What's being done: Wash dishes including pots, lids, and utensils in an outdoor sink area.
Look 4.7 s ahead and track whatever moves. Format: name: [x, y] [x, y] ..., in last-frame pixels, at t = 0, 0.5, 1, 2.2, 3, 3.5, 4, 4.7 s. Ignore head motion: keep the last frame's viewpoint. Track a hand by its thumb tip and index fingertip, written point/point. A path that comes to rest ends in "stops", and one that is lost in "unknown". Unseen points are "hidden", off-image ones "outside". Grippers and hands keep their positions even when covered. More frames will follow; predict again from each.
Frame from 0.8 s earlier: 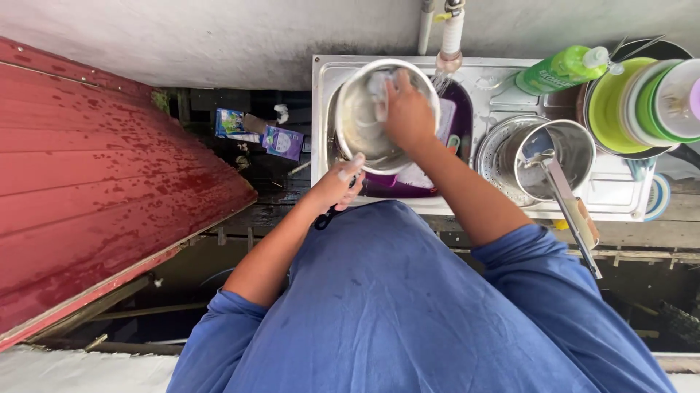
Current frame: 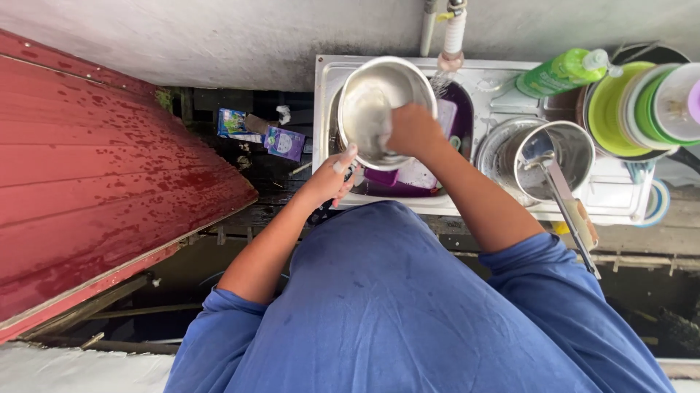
steel saucepan with black handle: [386, 114] [386, 117] [364, 116] [390, 162] [379, 159] [373, 162] [388, 157] [398, 134]
soapy scouring sponge: [388, 134] [362, 145] [406, 115] [360, 136] [343, 162] [348, 149] [343, 138] [453, 132]
left hand: [352, 148]/[356, 175] [349, 155]/[354, 175] [339, 162]/[338, 176] [371, 190]/[368, 190] [361, 195]/[348, 190] [336, 186]/[331, 180] [339, 180]/[331, 171] [356, 167]/[346, 148]
right hand: [396, 132]/[402, 121] [354, 147]/[355, 146] [410, 140]/[403, 122] [369, 137]/[355, 125] [350, 171]/[339, 149] [346, 164]/[349, 138] [339, 167]/[339, 133] [433, 146]/[453, 127]

